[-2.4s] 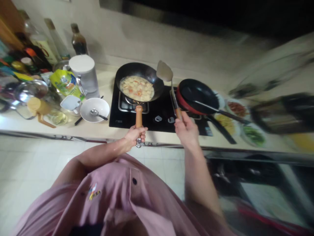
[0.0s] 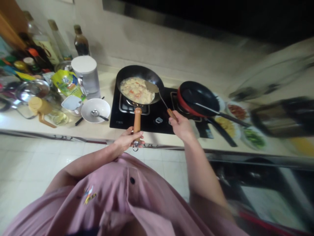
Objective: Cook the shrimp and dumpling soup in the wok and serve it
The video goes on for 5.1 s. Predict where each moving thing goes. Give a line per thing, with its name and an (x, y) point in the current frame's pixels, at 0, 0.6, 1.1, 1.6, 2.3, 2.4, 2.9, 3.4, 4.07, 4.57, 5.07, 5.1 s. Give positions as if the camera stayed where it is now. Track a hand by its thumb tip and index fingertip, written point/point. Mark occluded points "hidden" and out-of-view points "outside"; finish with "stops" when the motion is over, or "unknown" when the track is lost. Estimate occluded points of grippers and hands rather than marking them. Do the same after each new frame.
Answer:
metal spatula with wooden handle: (160, 97) (168, 92) (173, 91) (169, 94) (169, 94) (169, 92) (162, 84) (146, 86) (148, 86) (145, 88) (146, 92) (146, 93)
left hand: (145, 131)/(138, 132) (149, 127)/(142, 129) (149, 131)/(141, 131) (149, 132)/(143, 132) (142, 134)/(135, 129) (141, 132)/(134, 128) (142, 126)/(136, 125) (144, 127)/(136, 127) (137, 126)/(132, 128) (144, 125)/(137, 126) (144, 129)/(138, 129) (144, 129)/(138, 129)
right hand: (170, 118)/(170, 111) (174, 117)/(175, 110) (178, 119)/(179, 111) (175, 121)/(176, 112) (174, 120)/(175, 112) (174, 120)/(175, 112) (167, 104)/(167, 99) (154, 102)/(154, 95) (154, 103)/(156, 95) (151, 106)/(152, 97) (164, 114)/(168, 113) (162, 116)/(166, 115)

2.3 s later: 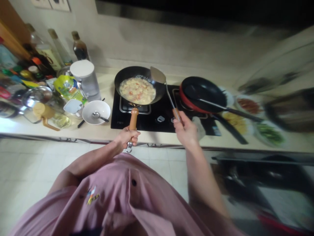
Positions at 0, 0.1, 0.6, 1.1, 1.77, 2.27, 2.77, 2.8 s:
metal spatula with wooden handle: (168, 92) (168, 90) (160, 83) (145, 86) (147, 86) (144, 88) (146, 92) (146, 92)
left hand: (141, 134)/(135, 129) (141, 133)/(134, 128) (142, 126)/(136, 126) (143, 127)/(136, 127) (136, 126)/(133, 129) (144, 125)/(137, 127) (144, 129)/(138, 129) (144, 129)/(138, 130)
right hand: (174, 119)/(176, 110) (174, 118)/(176, 110) (167, 103)/(167, 97) (153, 101)/(153, 95) (154, 102)/(155, 94) (150, 105)/(151, 96) (166, 112)/(170, 111) (164, 115)/(168, 113)

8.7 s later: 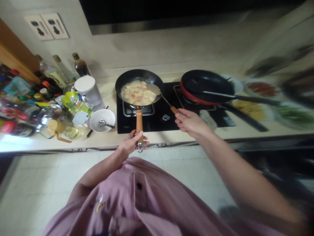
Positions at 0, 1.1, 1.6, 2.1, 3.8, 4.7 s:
metal spatula with wooden handle: (164, 99) (155, 97) (155, 103) (172, 100) hidden (154, 89)
left hand: (145, 130)/(141, 133) (129, 133)/(129, 136) (133, 134)/(135, 137) (146, 127)/(145, 131) (152, 131)/(144, 132) (141, 129)/(135, 131)
right hand: (173, 114)/(173, 110) (155, 121)/(157, 123) (151, 133)/(155, 131) (172, 134)/(172, 129) unknown

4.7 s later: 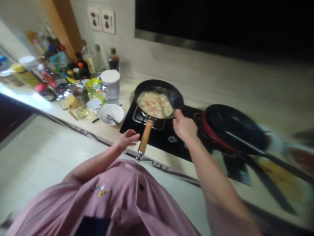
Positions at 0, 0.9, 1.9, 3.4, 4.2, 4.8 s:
metal spatula with wooden handle: (173, 104) (160, 102) (155, 104) (172, 102) (194, 107) (187, 107)
yellow-green seasoning pouch: (95, 89) (95, 89) (76, 69) (113, 85) (141, 89) (140, 88)
left hand: (142, 135)/(136, 134) (92, 86)/(90, 84) (57, 66)/(57, 68) (108, 107)/(101, 100) (129, 101)/(122, 101) (127, 100)/(121, 100)
right hand: (174, 119)/(176, 112) (162, 119)/(170, 115) (122, 124)/(130, 108) (171, 119)/(175, 113) (186, 137)/(190, 128) (180, 135)/(184, 128)

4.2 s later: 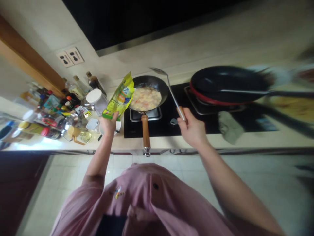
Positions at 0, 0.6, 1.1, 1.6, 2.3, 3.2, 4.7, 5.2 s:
metal spatula with wooden handle: (171, 90) (167, 93) (165, 95) (165, 92) (164, 95) stops
yellow-green seasoning pouch: (121, 98) (120, 97) (122, 99) (125, 98) (124, 91) (126, 90) (126, 89) (121, 90)
left hand: (118, 111)/(113, 113) (116, 111)/(112, 114) (117, 111)/(113, 113) (117, 110)/(112, 112) (117, 104)/(112, 105) (118, 104)/(114, 104) (119, 103)/(115, 104) (114, 105)/(111, 104)
right hand: (179, 118)/(180, 108) (174, 119)/(176, 111) (174, 119)/(176, 111) (174, 119)/(177, 110) (172, 120)/(175, 112) (174, 120)/(178, 111) (173, 121)/(175, 112) (173, 121)/(175, 113)

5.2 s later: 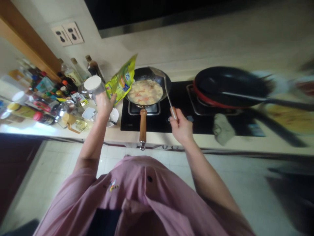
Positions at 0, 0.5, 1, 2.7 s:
metal spatula with wooden handle: (167, 91) (167, 93) (167, 94) (146, 106)
yellow-green seasoning pouch: (123, 81) (123, 87) (125, 88) (114, 96)
left hand: (114, 96)/(110, 94) (114, 102)/(111, 103) (116, 101)/(112, 100) (116, 115)/(115, 107)
right hand: (171, 118)/(175, 110) (171, 120)/(175, 112) (172, 120)/(175, 112) (141, 107)/(148, 94)

